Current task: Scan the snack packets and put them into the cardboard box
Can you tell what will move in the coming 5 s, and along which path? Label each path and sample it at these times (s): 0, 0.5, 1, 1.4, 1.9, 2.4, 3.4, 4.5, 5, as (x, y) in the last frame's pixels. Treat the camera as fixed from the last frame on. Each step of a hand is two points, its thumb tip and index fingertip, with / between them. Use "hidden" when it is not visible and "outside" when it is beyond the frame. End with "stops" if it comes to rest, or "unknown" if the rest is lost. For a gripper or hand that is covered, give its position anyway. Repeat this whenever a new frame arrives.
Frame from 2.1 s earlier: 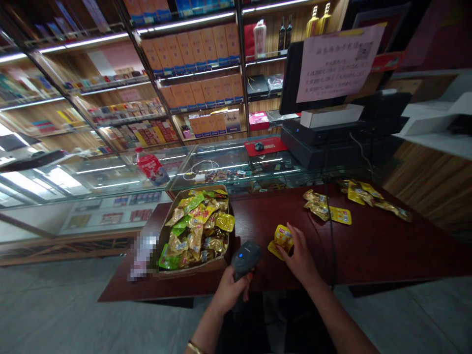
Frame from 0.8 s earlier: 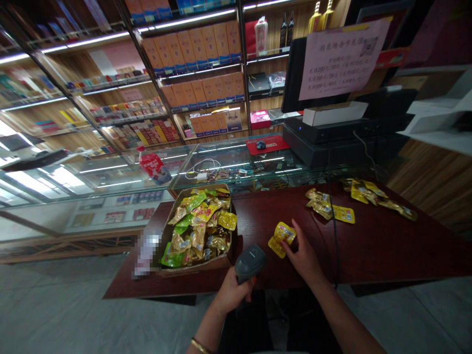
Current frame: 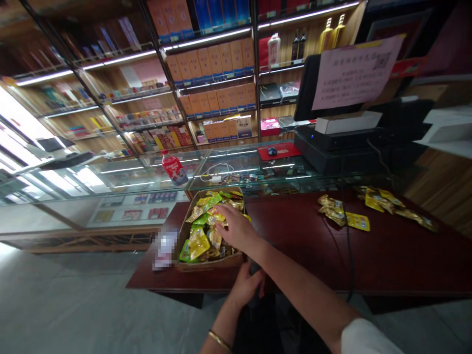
dark gray barcode scanner: (255, 267) (261, 252) (262, 252) (266, 260) (266, 260) (263, 253) stops
gold snack packet: (333, 213) (331, 214) (307, 220) (296, 227) (296, 227) (281, 213) hidden hidden hidden
yellow snack packet: (357, 221) (357, 221) (357, 221) (357, 221) (357, 221) (357, 221) (320, 220) (294, 233) (294, 224)
left hand: (269, 267)/(265, 276) (270, 266)/(267, 271) (270, 267)/(267, 270) (274, 275)/(269, 277) (273, 278)/(267, 281) (272, 268)/(269, 274) (271, 269)/(268, 272) (270, 268)/(266, 276) (269, 264)/(266, 271)
right hand: (217, 223)/(212, 205) (319, 225)/(325, 216) (310, 221)/(316, 212) (302, 231)/(295, 217) (301, 233)/(293, 218) (286, 217)/(286, 209) (310, 229)/(313, 218) (297, 239)/(293, 230) (297, 228)/(299, 216)

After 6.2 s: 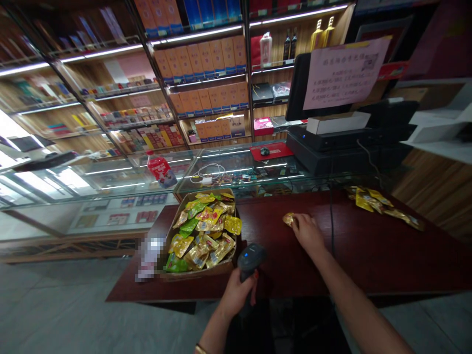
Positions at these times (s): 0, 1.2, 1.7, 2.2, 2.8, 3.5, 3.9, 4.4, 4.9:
dark gray barcode scanner: (250, 259) (259, 267) stops
gold snack packet: (291, 219) (287, 229) (286, 229) (285, 229) (282, 234) (279, 238) (280, 234) (284, 230) (285, 232)
left hand: (260, 274)/(257, 280) (265, 287)/(259, 291) (264, 287)/(259, 293) (265, 290)/(260, 293) (266, 287)/(260, 291) (267, 284)/(261, 291) (266, 280)/(261, 288) (264, 287)/(259, 292) (264, 283)/(262, 286)
right hand: (294, 221)/(293, 213) (292, 222)/(289, 216) (293, 222)/(290, 223) (292, 223)/(289, 223) (287, 226)/(285, 227) (283, 231)/(277, 228) (284, 228)/(280, 224) (289, 224)/(285, 221) (289, 224)/(286, 221)

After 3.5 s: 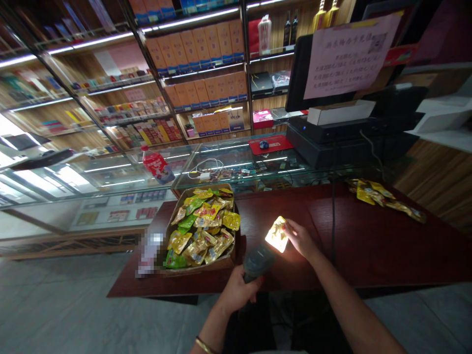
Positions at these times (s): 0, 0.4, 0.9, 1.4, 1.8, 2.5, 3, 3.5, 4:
dark gray barcode scanner: (258, 263) (256, 260) (258, 263) (256, 261) (256, 262) (258, 259) (251, 256) stops
gold snack packet: (278, 234) (280, 229) (284, 226) (284, 227) (278, 233) (273, 236) (276, 229) (272, 228) (273, 233)
left hand: (266, 279)/(260, 286) (265, 275)/(261, 283) (263, 282)/(258, 286) (263, 278)/(261, 281) (265, 278)/(259, 287) (265, 274)/(259, 284) (261, 270)/(255, 281) stops
right hand: (282, 226)/(277, 223) (284, 223)/(280, 219) (288, 219)/(285, 216) (289, 219)/(286, 216) (283, 225)/(278, 222) (275, 233)/(272, 225) (277, 231)/(275, 223) (278, 233)/(275, 225) (274, 239)/(273, 231)

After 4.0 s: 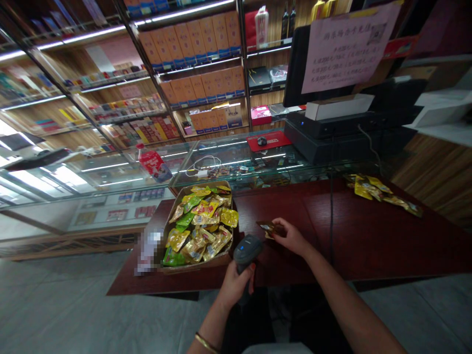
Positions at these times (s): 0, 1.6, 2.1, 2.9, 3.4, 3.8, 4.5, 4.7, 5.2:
dark gray barcode scanner: (248, 252) (247, 250) (246, 248) (247, 248) (247, 251) (248, 249) (259, 262) stops
gold snack packet: hidden hidden hidden (316, 217) (317, 219) (283, 232) stops
yellow snack packet: (364, 189) (364, 189) (351, 203) (332, 223) (339, 231) (345, 238) stops
yellow snack packet: (379, 184) (379, 184) (357, 195) (330, 210) (339, 212) (343, 215) stops
dark gold snack packet: (406, 206) (406, 206) (391, 213) (371, 223) (382, 233) stops
left hand: (256, 263)/(253, 274) (257, 262)/(252, 268) (255, 260)/(251, 267) (257, 260)/(253, 267) (258, 261)/(254, 268) (257, 261)/(252, 269) (264, 281)/(259, 282) (263, 285)/(258, 285) (262, 280)/(257, 285)
right hand: (272, 235)/(271, 228) (248, 207)/(245, 199) unknown

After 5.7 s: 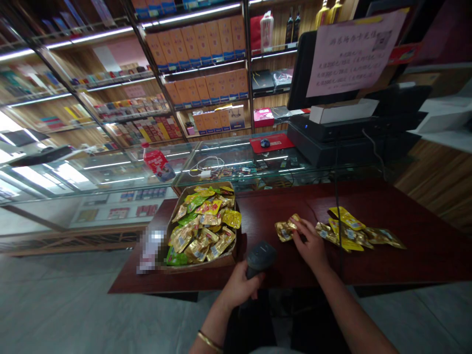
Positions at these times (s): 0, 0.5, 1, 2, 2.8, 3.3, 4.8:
gold snack packet: (288, 228) (225, 179) hidden hidden hidden hidden hidden
gold snack packet: (326, 232) (326, 232) (327, 230) (285, 231) (285, 234) (265, 201) hidden
yellow snack packet: (348, 242) (348, 242) (348, 242) (348, 242) (348, 242) (348, 242) (279, 235)
right hand: (296, 230)/(291, 219) (233, 188)/(227, 172) (294, 230)/(300, 217) (289, 235)/(287, 220) (292, 238)/(284, 221) (269, 207)/(268, 193) (282, 239)/(279, 228)

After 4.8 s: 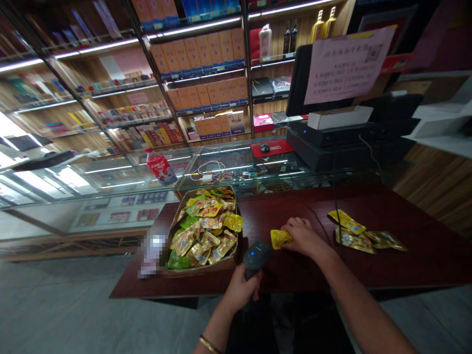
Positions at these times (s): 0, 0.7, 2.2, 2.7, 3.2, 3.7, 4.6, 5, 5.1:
yellow snack packet: (281, 238) (290, 221) (289, 220) (215, 185) hidden hidden hidden hidden hidden
gold snack packet: (355, 241) (355, 241) (355, 241) (355, 241) (355, 241) (297, 232) (288, 228) stops
right hand: (284, 242)/(280, 231) (292, 226)/(294, 223) (293, 221)/(293, 219) (222, 189)/(216, 184) (310, 230)/(321, 219) (285, 237)/(285, 224) (294, 233)/(289, 222) stops

